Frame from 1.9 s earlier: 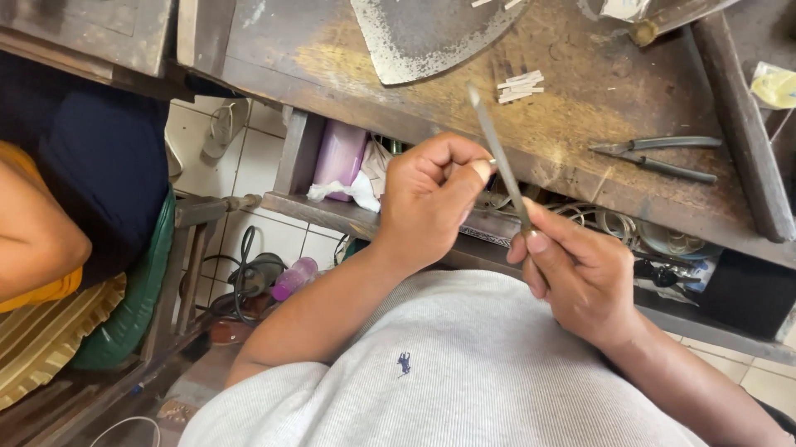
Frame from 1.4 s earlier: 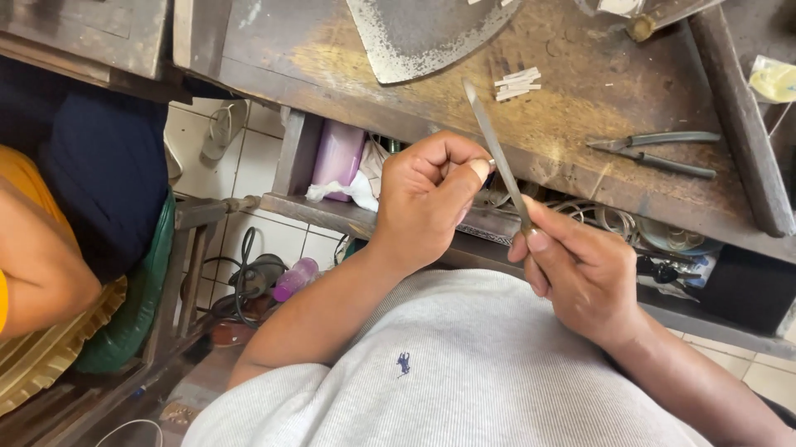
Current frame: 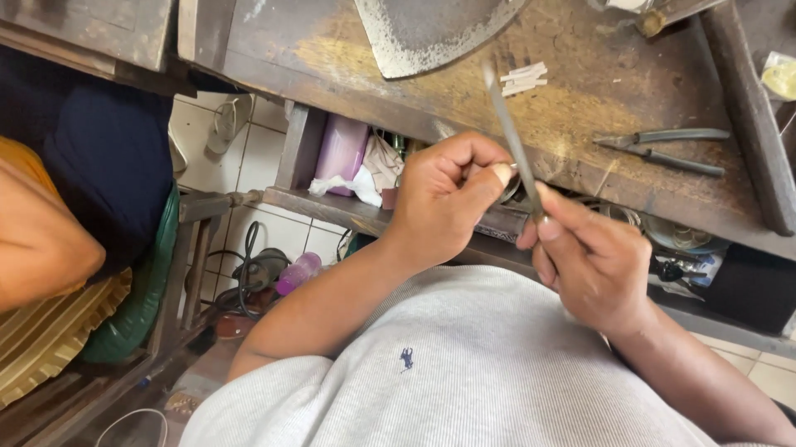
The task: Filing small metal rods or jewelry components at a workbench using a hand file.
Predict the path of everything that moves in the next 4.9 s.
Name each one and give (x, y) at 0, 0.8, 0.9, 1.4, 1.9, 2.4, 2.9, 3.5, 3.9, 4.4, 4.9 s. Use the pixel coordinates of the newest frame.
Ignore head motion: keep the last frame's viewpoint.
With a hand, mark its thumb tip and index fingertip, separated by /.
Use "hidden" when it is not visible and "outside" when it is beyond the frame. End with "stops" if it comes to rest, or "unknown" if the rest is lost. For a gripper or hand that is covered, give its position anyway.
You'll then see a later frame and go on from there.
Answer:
metal hand file with wooden handle: (524, 170) (516, 179) (523, 155) (582, 135) (529, 174) (522, 181) (524, 175) (614, 127) (556, 153) (522, 159) (520, 173)
small flat silver strip: (511, 168) (495, 156) (518, 171) (511, 173) (518, 167) (502, 157) (509, 159) (517, 178) (512, 172) (520, 175) (512, 166)
left hand: (503, 169)/(500, 184) (487, 157)/(486, 176) (511, 172)/(506, 190) (502, 174)/(501, 191) (510, 168)/(509, 184) (493, 158)/(493, 174) (499, 159)/(499, 175) (503, 185)/(520, 174) (505, 178)/(508, 183) (514, 175)/(507, 195) (507, 168)/(499, 185)
right hand: (548, 222)/(538, 183) (545, 233)/(536, 198) (549, 215)/(543, 179) (597, 213)/(597, 165) (556, 233)/(548, 193) (550, 233)/(541, 196) (552, 230)/(544, 191) (621, 199)/(619, 154) (578, 220)/(573, 177) (549, 219)/(539, 180) (550, 228)/(539, 189)

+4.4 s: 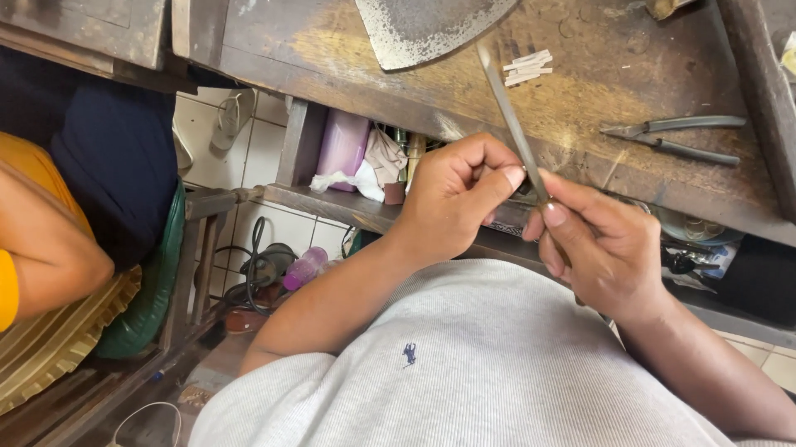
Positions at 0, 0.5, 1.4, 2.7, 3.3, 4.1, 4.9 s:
metal hand file with wooden handle: (525, 151) (523, 166) (527, 141) (527, 175) (585, 175) (526, 183) (527, 161)
left hand: (516, 169)/(509, 189) (508, 162)/(500, 180) (522, 167)/(512, 187) (509, 164)/(501, 181) (505, 170)/(510, 164) (503, 166)/(494, 182) (519, 174)/(510, 189)
right hand: (553, 213)/(542, 173) (555, 222)/(543, 182) (552, 203)/(545, 164) (555, 229)/(547, 189) (609, 233)/(601, 190) (556, 233)/(547, 196) (558, 218)/(545, 179)

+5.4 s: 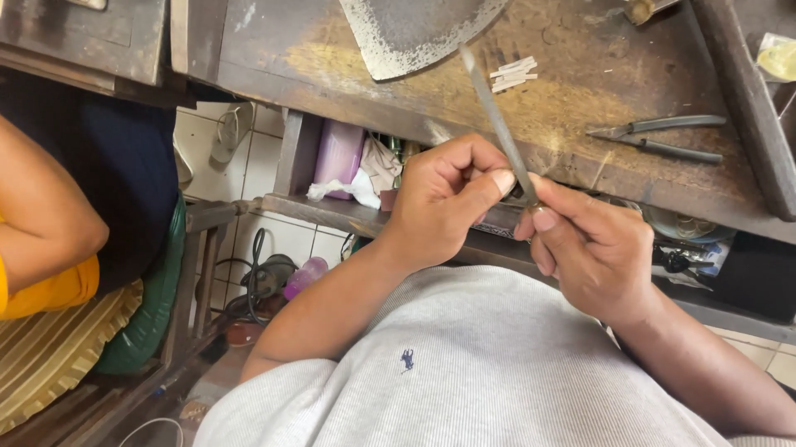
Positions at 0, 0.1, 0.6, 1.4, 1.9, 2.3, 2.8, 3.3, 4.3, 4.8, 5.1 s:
metal hand file with wooden handle: (514, 158) (509, 180) (572, 63) outside outside outside outside outside outside outside outside
small flat silver strip: (512, 174) (489, 160) (481, 102) outside outside outside outside (514, 7) (519, 18) (510, 44) (505, 58)
left hand: (507, 176)/(496, 190) (484, 163)/(481, 175) (477, 115)/(485, 106) outside outside outside outside outside (514, 2)/outside (533, 15)/(526, 19) outside
right hand: (544, 214)/(536, 178) (541, 228)/(531, 192) (590, 122)/(584, 76) outside outside outside outside outside outside outside outside

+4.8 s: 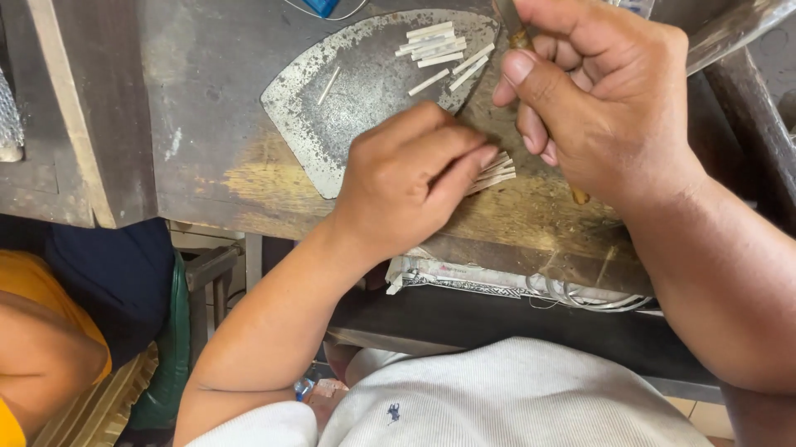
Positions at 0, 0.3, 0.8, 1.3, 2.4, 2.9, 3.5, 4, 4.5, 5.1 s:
metal hand file with wooden handle: (512, 22) (510, 14) (506, 13) (503, 21) (496, 12) (484, 3) (486, 14) (481, 1) outside outside
small flat silver strip: (429, 82) (429, 82) (429, 82) (427, 87) (432, 133) (422, 121) (409, 88) (431, 99) (452, 110) hidden
left hand: (493, 146)/(485, 149) (379, 59)/(383, 52) (417, 90)/(418, 68) (398, 93)/(415, 90) (431, 127)/(417, 151) (438, 118)/(425, 133) (404, 102)/(414, 78) (410, 101)/(424, 94) (439, 83)/(441, 61) outside
right hand: (505, 58)/(506, 7) (511, 57)/(509, 1) (509, 63)/(507, 4) (505, 63)/(503, 5) (500, 69)/(497, 11) (501, 72)/(495, 17) (496, 74)/(492, 19) (500, 74)/(488, 14) outside outside

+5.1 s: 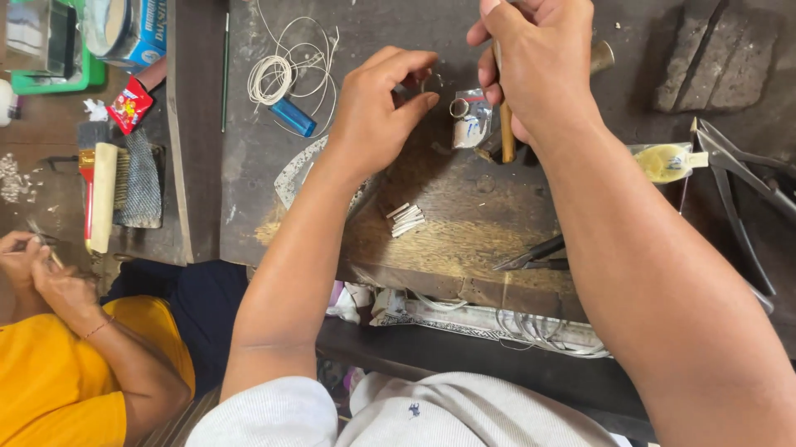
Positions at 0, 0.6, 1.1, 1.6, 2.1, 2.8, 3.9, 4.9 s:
metal hand file with wooden handle: (496, 37) outside outside outside outside outside stops
silver ring: (430, 84) (373, 112) (372, 112) (368, 125) (362, 136) (357, 137) (332, 134) (325, 117)
left hand: (434, 98)/(437, 62) (365, 147)/(345, 93) (365, 140)/(345, 99) (368, 143)/(350, 114) (370, 146)/(332, 126) (375, 149)/(329, 119) (355, 163)/(318, 112) (338, 148)/(320, 93)
right hand: (489, 4)/(483, 28) outside (477, 1)/outside (475, 3)/outside (475, 2)/outside (472, 4)/outside stops

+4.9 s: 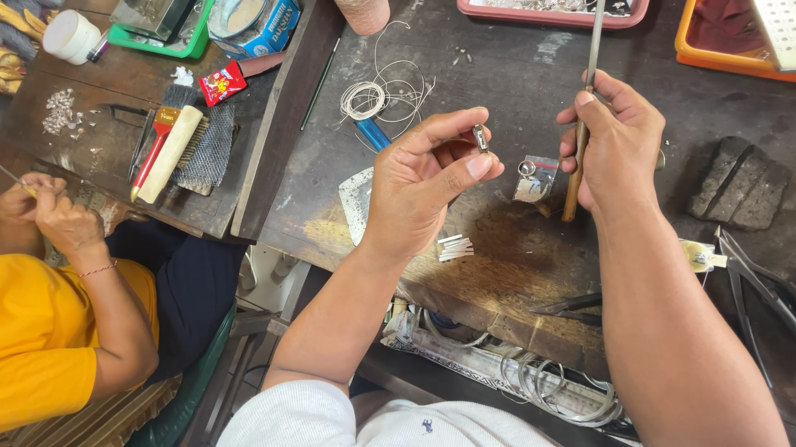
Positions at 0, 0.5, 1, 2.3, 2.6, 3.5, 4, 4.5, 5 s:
metal hand file with wooden handle: (590, 77) (589, 78) (588, 79) (583, 131) (578, 147) (582, 132) (578, 111) (578, 114) (430, 266)
small flat silver strip: hidden hidden hidden hidden (412, 197) hidden hidden (410, 323) (403, 319)
silver ring: (480, 138) (482, 143) (479, 145) (504, 163) (504, 163) (504, 163) (504, 163) (504, 163) hidden
left hand: (486, 163)/(484, 119) (489, 168)/(485, 124) (486, 167)/(483, 129) (491, 196)/(479, 224) (456, 354)/(477, 335) (420, 225)/(415, 213) (399, 245)/(403, 244) (406, 330)/(412, 328) (397, 324)/(401, 326)
right hand: (581, 96)/(577, 76) (582, 98)/(579, 76) (579, 99)/(575, 78) (587, 110)/(577, 115) (607, 124)/(584, 119) (590, 114)/(579, 121) (577, 103)/(570, 115) (582, 105)/(564, 115) (440, 320)/(440, 282)

